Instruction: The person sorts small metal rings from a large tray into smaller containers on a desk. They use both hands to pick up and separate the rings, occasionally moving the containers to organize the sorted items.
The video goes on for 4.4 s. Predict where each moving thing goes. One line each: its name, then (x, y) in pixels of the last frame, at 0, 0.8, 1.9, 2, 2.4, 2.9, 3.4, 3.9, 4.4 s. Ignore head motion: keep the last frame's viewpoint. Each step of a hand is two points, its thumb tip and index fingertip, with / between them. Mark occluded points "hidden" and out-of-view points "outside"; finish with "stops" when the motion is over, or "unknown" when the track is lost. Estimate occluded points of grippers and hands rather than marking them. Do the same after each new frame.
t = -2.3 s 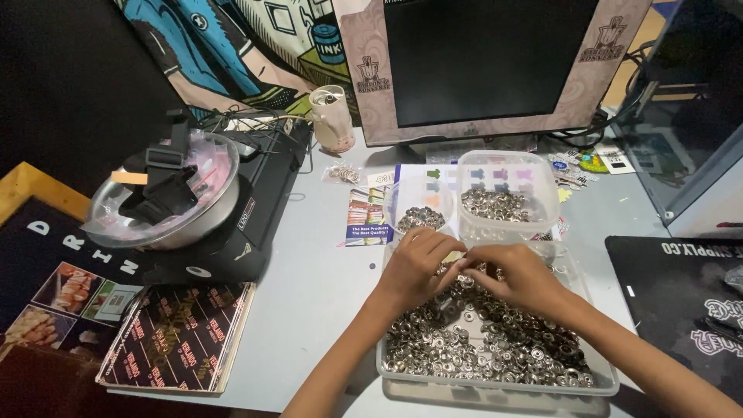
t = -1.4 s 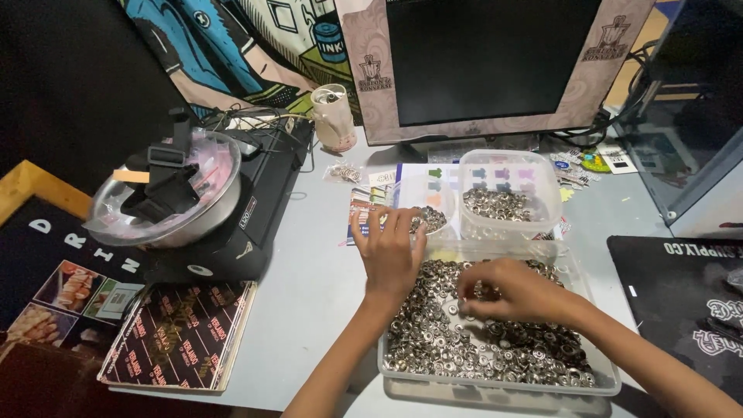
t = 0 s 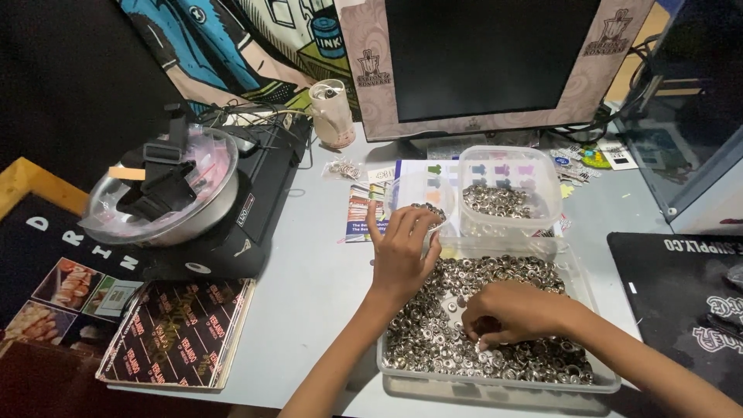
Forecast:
small metal ring: hidden (468, 325) (469, 259) (469, 258) hidden hidden hidden hidden hidden
small metal ring: hidden hidden hidden hidden hidden hidden hidden (473, 324) (474, 264)
left hand: (436, 237)/(439, 222) (441, 239)/(445, 230) (466, 260)/(468, 259) (465, 259)/(466, 260) (425, 220)/(425, 216) (423, 227)/(426, 207) (432, 232)/(442, 215) (458, 251)/(468, 245) (469, 263)/(473, 257)
right hand: (479, 350)/(479, 342) (474, 334)/(480, 332) (472, 266)/(466, 267) (472, 269)/(468, 267) (470, 287)/(464, 283) (487, 338)/(482, 325) (476, 329)/(476, 322) (471, 327)/(473, 323) (472, 275)/(470, 270)

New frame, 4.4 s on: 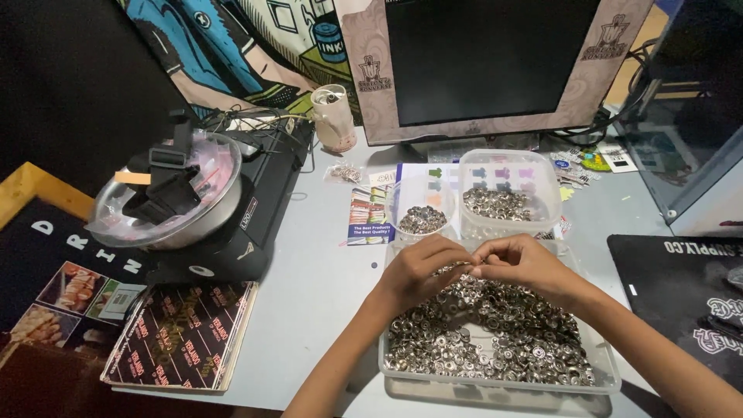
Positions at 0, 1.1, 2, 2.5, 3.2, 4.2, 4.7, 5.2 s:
left hand: (469, 266)/(473, 260) (408, 228)/(415, 201) (447, 279)/(454, 282) (442, 278)/(453, 279) (440, 304)/(448, 291) (445, 316)/(452, 306) (466, 286)/(469, 275) (464, 283)/(463, 276)
right hand: (472, 277)/(470, 272) (504, 268)/(491, 263) (526, 230)/(523, 227) (479, 303)/(467, 294) (495, 298)/(491, 296) (471, 321)/(471, 310) (473, 286)/(469, 280) (472, 280)/(465, 275)

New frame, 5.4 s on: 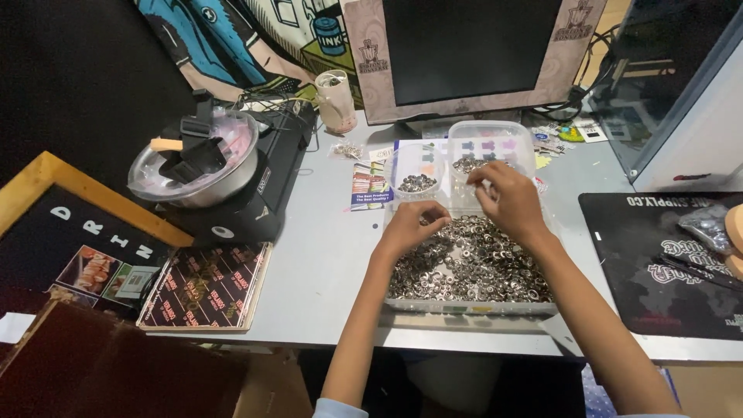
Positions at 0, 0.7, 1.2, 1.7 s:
left hand: (449, 224)/(451, 218) (444, 242)/(448, 230) (441, 244)/(449, 234) (447, 221)/(446, 207)
right hand: (478, 187)/(468, 183) (467, 200)/(461, 197) (460, 236)/(460, 235) (455, 217)/(450, 213)

